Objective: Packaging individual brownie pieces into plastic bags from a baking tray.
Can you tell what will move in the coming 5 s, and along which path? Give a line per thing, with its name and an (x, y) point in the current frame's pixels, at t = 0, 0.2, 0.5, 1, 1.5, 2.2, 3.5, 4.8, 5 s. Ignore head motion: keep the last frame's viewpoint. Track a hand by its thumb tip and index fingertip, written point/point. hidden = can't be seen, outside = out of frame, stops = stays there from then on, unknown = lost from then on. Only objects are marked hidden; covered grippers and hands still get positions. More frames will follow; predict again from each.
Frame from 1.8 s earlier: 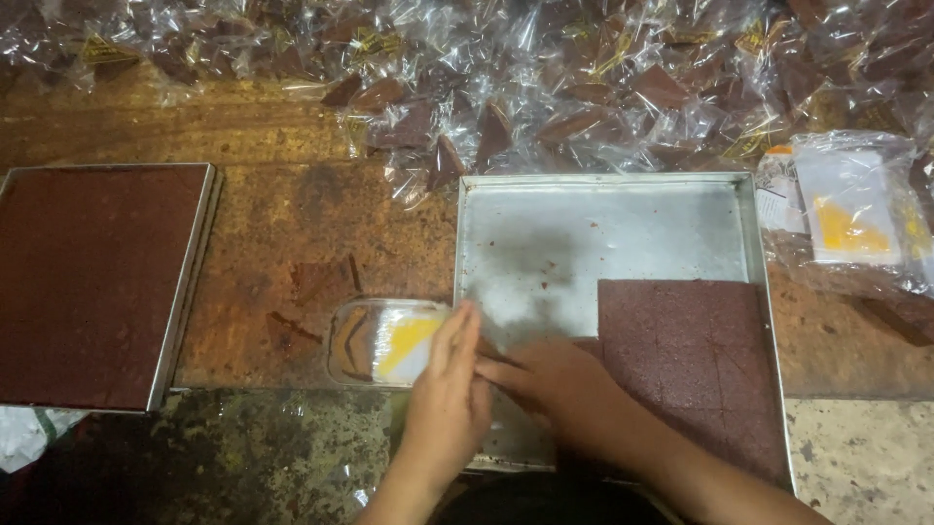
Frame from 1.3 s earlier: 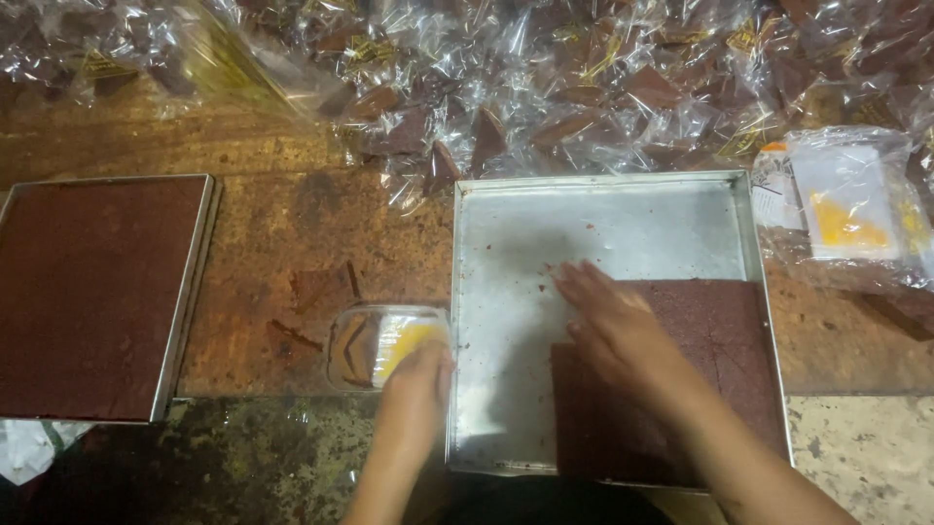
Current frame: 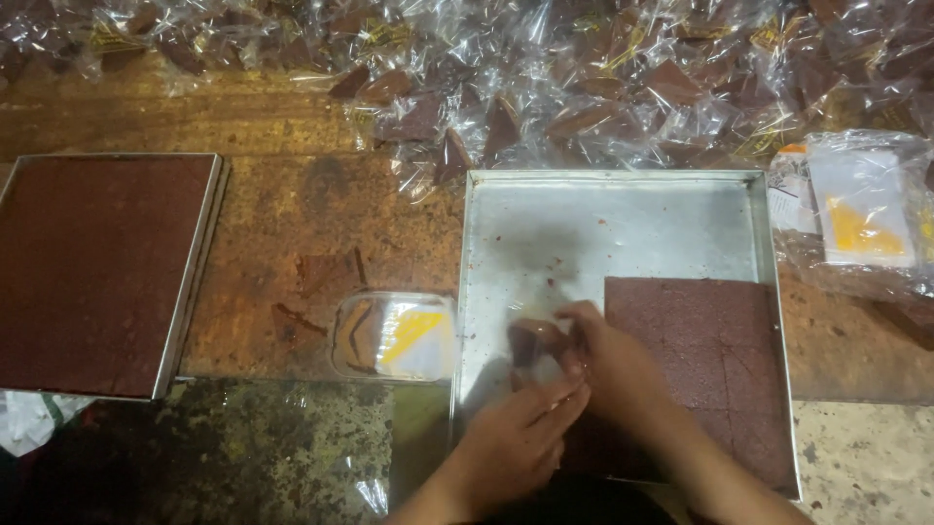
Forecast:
clear plastic bag with yellow label: (537, 347) (562, 361) hidden hidden hidden hidden hidden hidden hidden
brownie piece: hidden (524, 404) (528, 408) (504, 351) hidden hidden hidden hidden hidden
clear plastic bag with yellow label: (416, 338) (416, 338) (418, 329) (475, 318) hidden hidden hidden hidden hidden
brownie piece: hidden hidden hidden hidden (586, 432) (562, 364) (557, 397) hidden hidden
clear plastic bag with yellow label: hidden hidden hidden (409, 340) (413, 336) (448, 321) (557, 397) hidden hidden
brownie piece: hidden hidden hidden hidden hidden (579, 336) (551, 265) (524, 347) (549, 385)
clear plastic bag with yellow label: hidden hidden hidden hidden hidden hidden (412, 342) (514, 334) (544, 384)
left hand: (561, 430)/(586, 392) (485, 364)/(488, 357) (442, 351)/(451, 349) (474, 363)/(488, 305) (439, 364)/(448, 377) (469, 369)/(490, 332) (482, 363)/(503, 347) (514, 411)/(528, 344) (519, 378)/(540, 374)
right hand: (556, 350)/(557, 320) (586, 357)/(555, 319) (533, 418)/(508, 406) (529, 380)/(493, 340) (569, 354)/(553, 301) (569, 351)/(591, 318) (583, 391)/(540, 386) (523, 374)/(509, 300) (585, 389)/(545, 396)

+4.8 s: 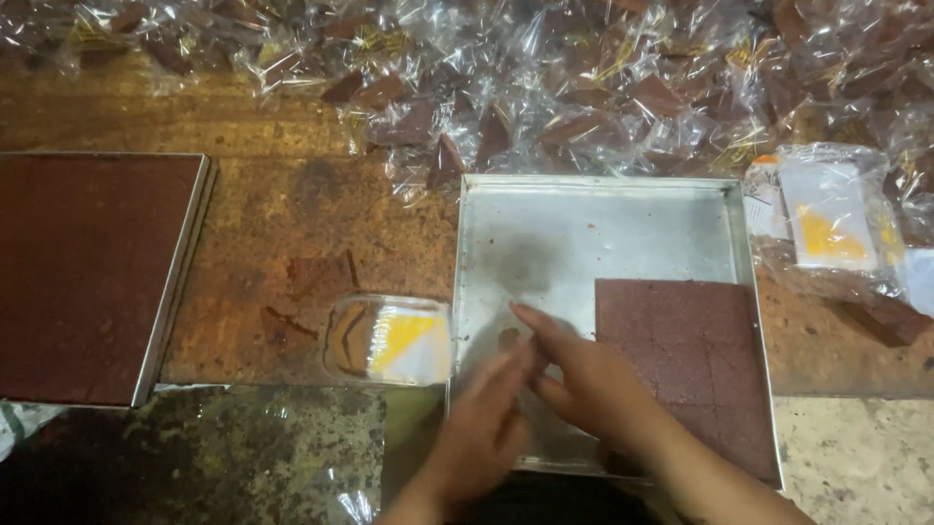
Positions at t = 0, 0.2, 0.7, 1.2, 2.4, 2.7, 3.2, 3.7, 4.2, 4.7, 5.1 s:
brownie piece: (525, 350) (547, 389) hidden hidden hidden hidden hidden hidden hidden hidden hidden
clear plastic bag with yellow label: (514, 338) (542, 389) hidden hidden hidden hidden hidden hidden hidden hidden hidden
brownie piece: hidden hidden (617, 309) (560, 287) hidden hidden hidden hidden hidden hidden hidden
clear plastic bag with yellow label: hidden (408, 352) (407, 339) (445, 321) hidden hidden hidden hidden hidden hidden hidden
clear plastic bag with yellow label: hidden hidden hidden hidden (457, 335) (508, 343) hidden hidden hidden hidden hidden
brownie piece: hidden hidden hidden hidden hidden hidden (617, 369) (521, 345) (516, 315) (409, 178) (409, 178)
clear plastic bag with yellow label: hidden hidden hidden hidden hidden (409, 344) (412, 336) (466, 326) (516, 315) (379, 186) (379, 186)
brownie piece: hidden hidden hidden hidden hidden hidden hidden (556, 366) (549, 345) (535, 369) (503, 354)
clear plastic bag with yellow label: hidden hidden hidden hidden hidden hidden hidden (407, 344) (407, 344) (418, 339) (499, 346)
left hand: (515, 413)/(530, 346) (519, 381)/(538, 379) (434, 365)/(445, 365) (456, 366)/(476, 323) (450, 364)/(466, 317) (533, 414)/(559, 370) (424, 360)/(431, 348) (469, 376)/(488, 325) (443, 361)/(452, 344) (445, 376)/(460, 331) (543, 430)/(567, 387)
right hand: (524, 376)/(509, 305) (582, 392)/(542, 400) (614, 314)/(624, 280) (588, 305)/(593, 282) (534, 368)/(507, 346) (539, 366)/(498, 332) (609, 386)/(613, 331) (543, 379)/(533, 346) (584, 338)/(549, 302) (545, 390)/(528, 357) (532, 401)/(527, 384)

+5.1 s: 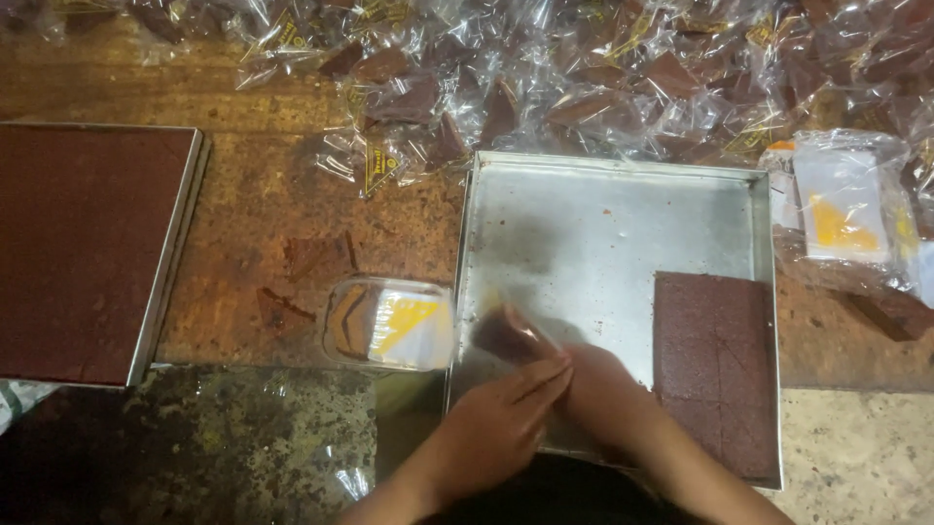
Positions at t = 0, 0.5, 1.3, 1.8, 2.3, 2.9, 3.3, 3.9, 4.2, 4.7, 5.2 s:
brownie piece: hidden (621, 416) (506, 341) (561, 404) hidden hidden hidden hidden hidden hidden hidden
clear plastic bag with yellow label: (410, 328) (416, 316) (493, 327) (561, 405) hidden hidden hidden hidden hidden hidden hidden
brownie piece: hidden hidden hidden hidden (594, 335) (589, 401) hidden hidden hidden hidden hidden
clear plastic bag with yellow label: hidden hidden (409, 323) (409, 323) (413, 309) (600, 406) hidden hidden hidden hidden hidden
brownie piece: hidden hidden hidden hidden (749, 293) (749, 293) (742, 297) (530, 339) (524, 352) (618, 401) hidden
clear plastic bag with yellow label: hidden hidden hidden hidden hidden (415, 325) (417, 315) (493, 291) (489, 307) (623, 407) hidden
left hand: (545, 415)/(572, 372) (437, 346)/(445, 347) (552, 398)/(566, 359) (482, 334)/(493, 310) (443, 349)/(450, 334) (504, 378)/(527, 342) (440, 347)/(447, 350) (510, 353)/(518, 301) (519, 370)/(517, 309) (501, 369)/(517, 334) (438, 352)/(443, 343)
right hand: (534, 385)/(529, 367) (624, 440)/(633, 363) (529, 389)/(526, 308) (573, 415)/(574, 430) (598, 354)/(587, 309) (599, 381)/(567, 401) (730, 321)/(740, 273) (563, 372)/(533, 328) (557, 380)/(497, 352) (639, 386)/(581, 401) (719, 315)/(719, 296)

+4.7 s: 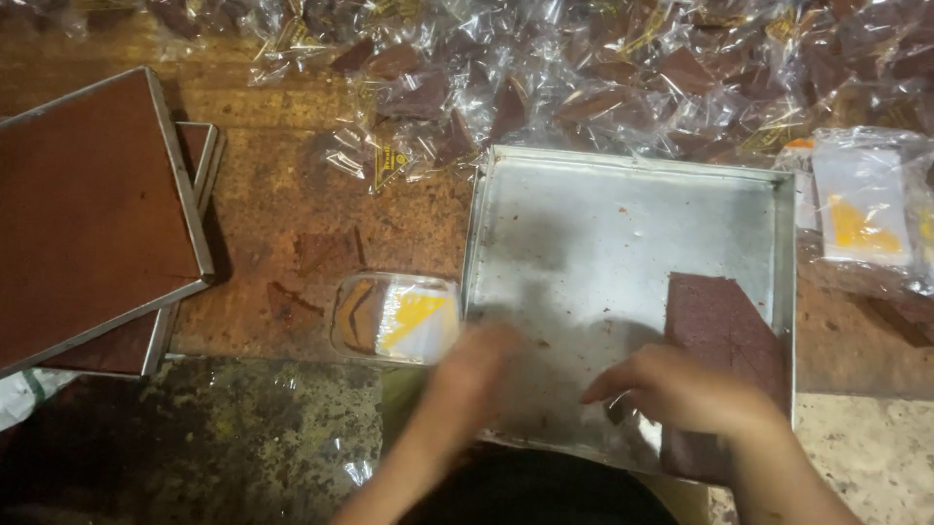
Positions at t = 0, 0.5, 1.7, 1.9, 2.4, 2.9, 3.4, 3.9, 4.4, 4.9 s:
brownie piece: (741, 315) (739, 306) (518, 346) (510, 325) (519, 348) (575, 292) hidden hidden hidden hidden
clear plastic bag with yellow label: (416, 321) (414, 319) (458, 288) (465, 280) (496, 315) (571, 292) hidden hidden hidden hidden
brownie piece: hidden hidden (603, 305) (603, 305) (603, 305) (597, 306) (593, 307) (611, 286) (506, 340) hidden
clear plastic bag with yellow label: hidden hidden (408, 323) (408, 323) (408, 323) (408, 323) (413, 316) (439, 319) (500, 328) hidden
brownie piece: hidden hidden (584, 318) (584, 318) (584, 318) (581, 321) (578, 323) (599, 316) stops
left hand: (503, 371)/(520, 336) (441, 352)/(446, 344) (501, 364)/(518, 307) (488, 352)/(509, 310) (486, 360)/(505, 307) (448, 343)/(463, 325) (458, 353)/(463, 346) (460, 361)/(478, 317) (553, 427)/(588, 373) (453, 353)/(444, 360)
right hand: (642, 391)/(583, 404) (726, 320)/(726, 300) (511, 361)/(512, 349) (525, 357)/(526, 351) (529, 379)/(517, 349) (606, 321)/(573, 282) (598, 306)/(623, 276) (625, 302)/(637, 283) (536, 370)/(525, 316) (634, 297)/(623, 262)

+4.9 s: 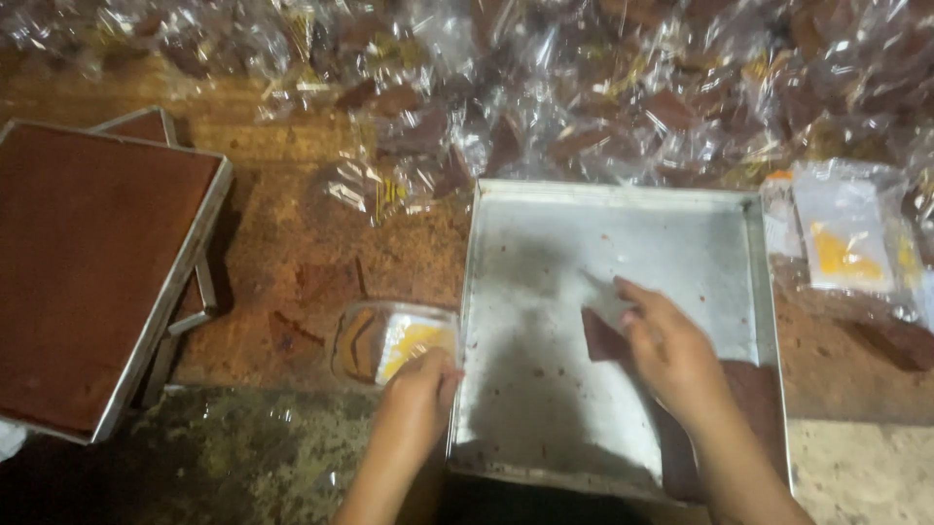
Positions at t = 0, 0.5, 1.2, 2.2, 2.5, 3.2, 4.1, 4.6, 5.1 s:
brownie piece: (603, 338) (515, 353) (524, 246) hidden hidden hidden hidden hidden hidden
clear plastic bag with yellow label: (417, 344) (479, 342) (512, 239) hidden hidden hidden hidden hidden hidden
brownie piece: hidden hidden hidden (545, 379) (557, 390) (532, 394) hidden hidden hidden
clear plastic bag with yellow label: hidden (413, 350) (413, 350) (412, 344) (415, 340) (525, 385) hidden hidden hidden
clear plastic bag with yellow label: hidden hidden hidden hidden hidden (407, 350) (506, 337) hidden hidden
brownie piece: hidden hidden hidden (531, 425) (531, 425) (531, 425) (528, 424) (526, 423) (499, 364)
clear plastic bag with yellow label: hidden hidden hidden hidden hidden hidden (407, 347) (416, 340) (464, 334)
left hand: (455, 375)/(446, 382) (475, 391)/(500, 334) (529, 440)/(547, 401) (454, 370)/(448, 364) (439, 368)/(446, 352) (503, 390)/(527, 368) (527, 409)/(554, 370) (451, 367)/(453, 366) (489, 374)/(493, 326)
right hand: (631, 319)/(619, 286) (554, 377)/(530, 345) (618, 366)/(599, 322) (517, 368)/(529, 373) (567, 411)/(557, 377) (546, 396)/(522, 391) (536, 389)/(533, 393) (532, 435)/(518, 393) (527, 415)/(496, 358)

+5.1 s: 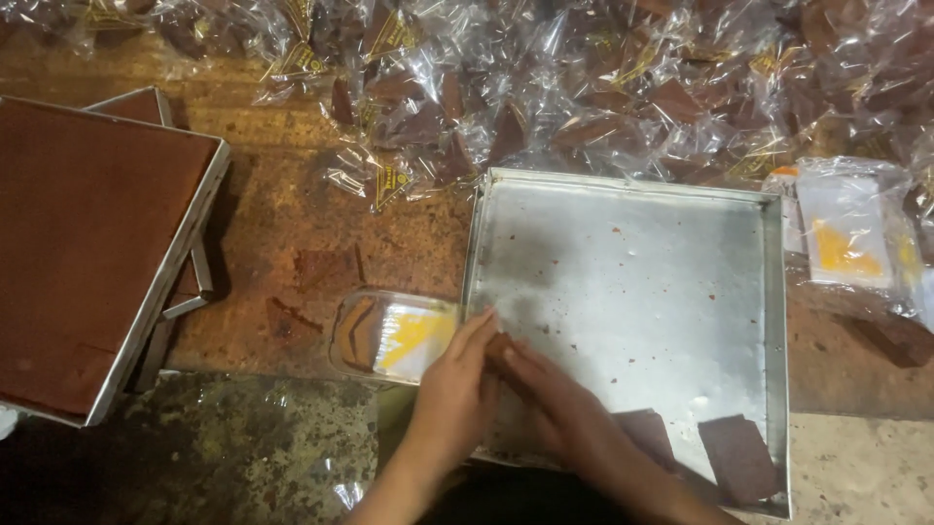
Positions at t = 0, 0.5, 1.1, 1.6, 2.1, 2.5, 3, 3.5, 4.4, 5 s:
brownie piece: (504, 354) (553, 384) hidden hidden hidden hidden hidden hidden hidden hidden
clear plastic bag with yellow label: (470, 324) (550, 366) hidden hidden hidden hidden hidden hidden hidden hidden
brownie piece: hidden hidden (550, 368) (511, 329) hidden hidden hidden hidden hidden hidden
clear plastic bag with yellow label: hidden (416, 341) (419, 324) (512, 323) hidden hidden hidden hidden hidden hidden
brownie piece: (644, 436) (644, 436) (644, 436) (644, 436) (644, 436) (604, 394) (601, 377) (641, 328) (502, 345) hidden
clear plastic bag with yellow label: hidden hidden hidden (418, 339) (424, 332) (431, 329) (432, 332) (446, 333) (492, 342) hidden
brownie piece: hidden hidden hidden hidden (624, 452) (596, 412) (586, 393) (626, 339) (509, 286) (498, 284)
left hand: (493, 364)/(498, 316) (528, 409)/(555, 376) (455, 360)/(461, 354) (538, 423)/(574, 374) (461, 367)/(454, 374) (450, 361)/(465, 334) (455, 379)/(477, 341) (468, 388)/(494, 350) (515, 392)/(527, 335) (463, 368)/(457, 363)
right hand: (531, 407)/(501, 348) (555, 399)/(559, 405) (585, 382)/(551, 374) (540, 373)/(528, 338) (648, 375)/(640, 354) (610, 408)/(607, 362) (604, 384)/(594, 348) (628, 342)/(625, 308) (509, 386)/(503, 373) (522, 316)/(480, 284)

